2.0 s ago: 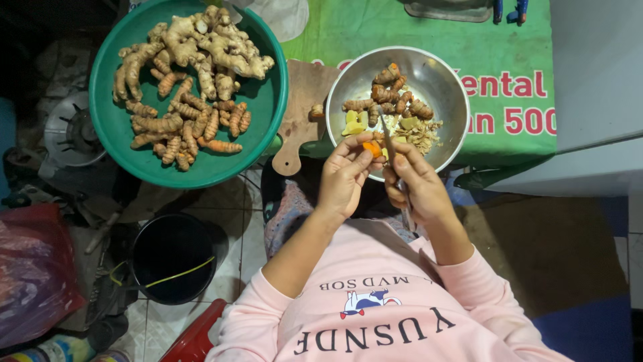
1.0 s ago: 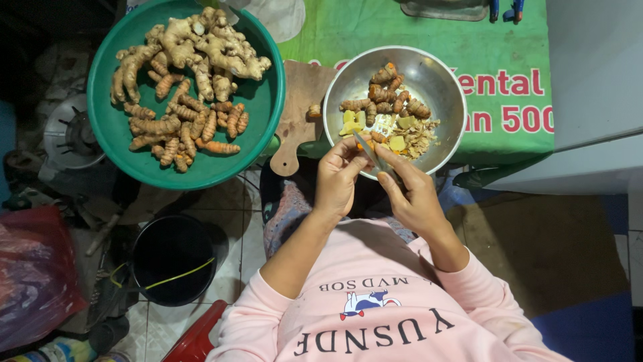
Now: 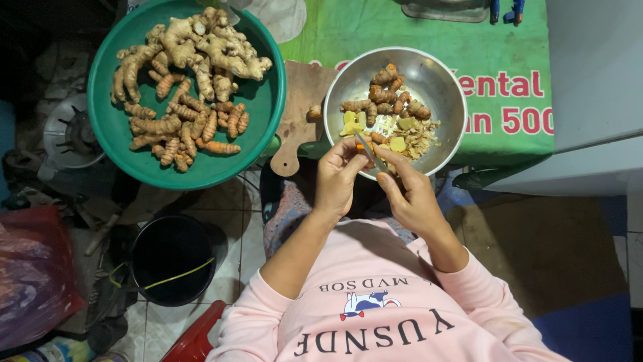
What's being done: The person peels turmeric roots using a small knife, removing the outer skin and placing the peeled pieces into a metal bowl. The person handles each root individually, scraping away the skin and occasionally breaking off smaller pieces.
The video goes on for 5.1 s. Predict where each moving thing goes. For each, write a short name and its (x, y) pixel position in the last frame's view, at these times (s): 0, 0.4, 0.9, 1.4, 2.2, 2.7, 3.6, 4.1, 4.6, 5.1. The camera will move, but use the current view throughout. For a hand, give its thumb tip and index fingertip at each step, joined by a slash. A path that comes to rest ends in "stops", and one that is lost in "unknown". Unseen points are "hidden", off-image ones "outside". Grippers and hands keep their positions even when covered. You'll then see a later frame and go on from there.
small metal knife: (379, 163) (379, 162) (379, 161) (385, 160) (387, 163) (403, 157) (379, 160) (381, 160) (399, 161) (391, 167)
right hand: (379, 176)/(378, 150) (380, 176)/(379, 151) (380, 174)/(377, 146) (384, 174)/(381, 143) (386, 172)/(384, 149) (405, 150)/(397, 153) (380, 174)/(379, 142) (381, 172)/(380, 148) (401, 154)/(385, 146) (391, 161)/(382, 142)

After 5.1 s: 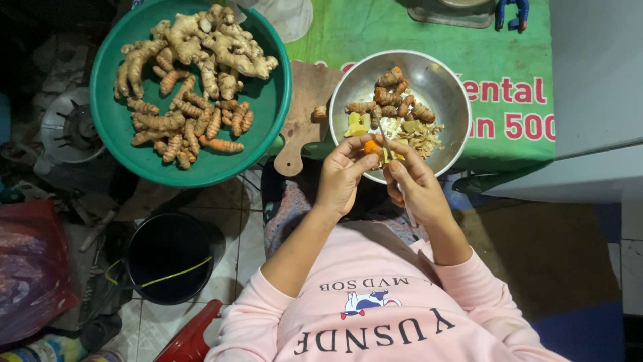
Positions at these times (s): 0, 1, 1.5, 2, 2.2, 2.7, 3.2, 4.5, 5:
small metal knife: (394, 169) (382, 164) (377, 164) (399, 164) (393, 184) (392, 170) (381, 163) (381, 169) (379, 168)
left hand: (373, 157)/(372, 138) (373, 150)/(372, 133) (366, 157)/(366, 140) (370, 154)/(372, 139) (370, 158)/(369, 138) (370, 158)/(368, 140) (371, 160)/(369, 142) (369, 164)/(368, 146) (371, 165)/(368, 151)
right hand: (394, 163)/(385, 144) (380, 173)/(378, 145) (379, 173)/(376, 156) (400, 157)/(393, 154) (388, 171)/(386, 146) (396, 166)/(381, 150) (382, 174)/(383, 146) (381, 181)/(382, 151) (379, 176)/(379, 156)

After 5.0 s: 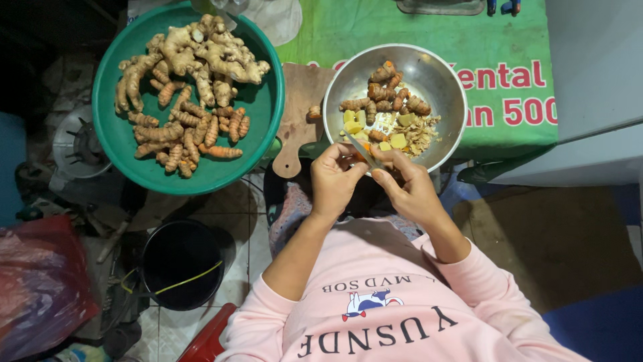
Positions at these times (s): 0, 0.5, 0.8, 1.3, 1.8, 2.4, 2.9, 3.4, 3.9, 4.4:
small metal knife: (375, 165) (394, 160) (380, 164) (376, 158) (399, 155) (386, 170) (377, 161) (381, 160) (398, 167) (388, 167)
left hand: (367, 162)/(363, 148) (371, 163)/(362, 149) (363, 160)/(360, 138) (370, 159)/(363, 145) (364, 154)/(365, 137) (362, 153)/(361, 143) (364, 157)/(361, 145) (368, 157)/(363, 145) (368, 151)/(369, 135) (366, 152)/(367, 138)
right hand: (375, 173)/(374, 152) (397, 156)/(384, 144) (384, 173)/(380, 141) (377, 167)/(375, 148) (407, 146)/(393, 146) (386, 167)/(381, 135) (379, 173)/(375, 146) (383, 164)/(378, 143) (397, 154)/(392, 140) (392, 160)/(380, 143)

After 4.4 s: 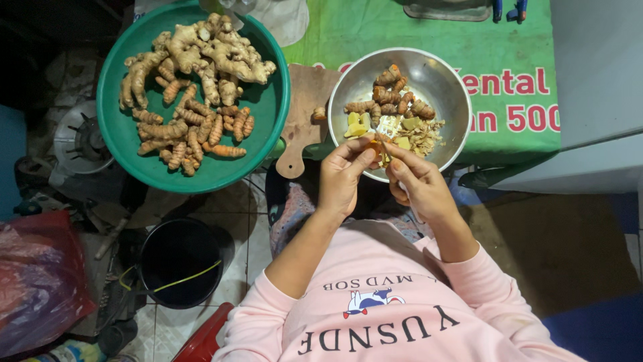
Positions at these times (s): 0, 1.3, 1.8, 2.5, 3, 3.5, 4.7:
small metal knife: (392, 169) (401, 161) (380, 163) (443, 163) (433, 163) (430, 161) (394, 119)
small bright orange turmeric piece: (376, 148) (372, 153) (368, 154) (339, 145) (354, 143) (343, 132) (343, 132)
left hand: (371, 154)/(372, 140) (363, 152)/(370, 140) (366, 155)/(368, 143) (345, 147)/(342, 130) (355, 148)/(352, 129) (350, 151)/(350, 133) (319, 106)/(312, 100)
right hand: (396, 162)/(385, 145) (405, 159)/(398, 146) (382, 172)/(379, 147) (424, 150)/(426, 155) (412, 166)/(412, 157) (410, 168)/(411, 157) (385, 127)/(389, 108)

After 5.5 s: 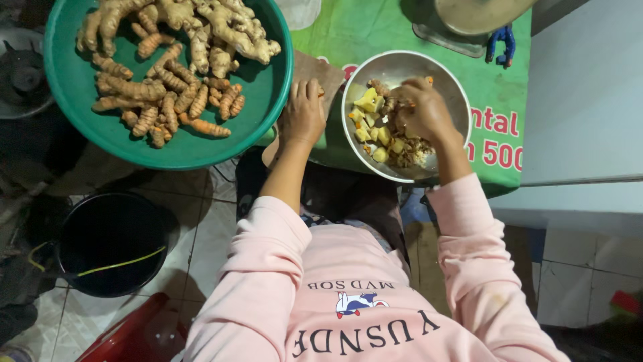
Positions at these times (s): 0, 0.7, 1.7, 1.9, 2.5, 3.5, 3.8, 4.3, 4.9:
small metal knife: hidden hidden (406, 117) (408, 124) (389, 128) (401, 140) (399, 142) (417, 140) (416, 121)
left hand: (321, 97)/(316, 87) (319, 99)/(315, 88) (318, 96)/(314, 86) (319, 98)/(314, 86) (320, 97)/(316, 89) (329, 102)/(319, 71) (328, 103)/(326, 75) (324, 102)/(325, 79) (327, 102)/(328, 82)
right hand: (401, 113)/(391, 91) (401, 117)/(409, 112) (416, 133)/(417, 121) (400, 129)/(408, 120) (379, 136)/(388, 125) (396, 151)/(400, 138) (393, 149)/(396, 135) (395, 108)/(391, 101) (418, 133)/(414, 131)

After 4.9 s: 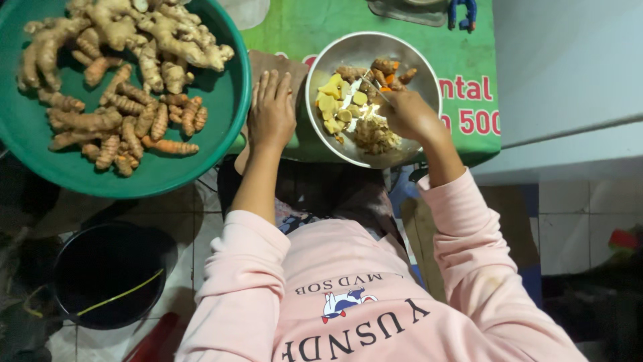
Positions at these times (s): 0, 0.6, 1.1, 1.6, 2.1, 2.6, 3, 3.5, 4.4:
small metal knife: (384, 99) (390, 117) (422, 119) (403, 141) (409, 149) (358, 126) (366, 148) (387, 146) (367, 137)
stubby brown turmeric piece: hidden hidden hidden hidden (311, 105) (336, 122) (335, 126) (349, 122) (345, 123)
left hand: (289, 96)/(285, 75) (289, 97)/(288, 76) (288, 97)/(285, 76) (283, 97)/(283, 77) (316, 112)/(312, 92) (332, 128)/(328, 111) (335, 129)/(329, 114) (347, 128)/(346, 107) (353, 133)/(350, 110)
right hand: (388, 110)/(384, 108) (399, 125)/(396, 123) (423, 124)/(429, 108) (402, 149)/(415, 142) (401, 158)/(409, 146) (359, 137)/(354, 111) (365, 131)/(357, 112) (391, 131)/(385, 106) (373, 158)/(371, 125)

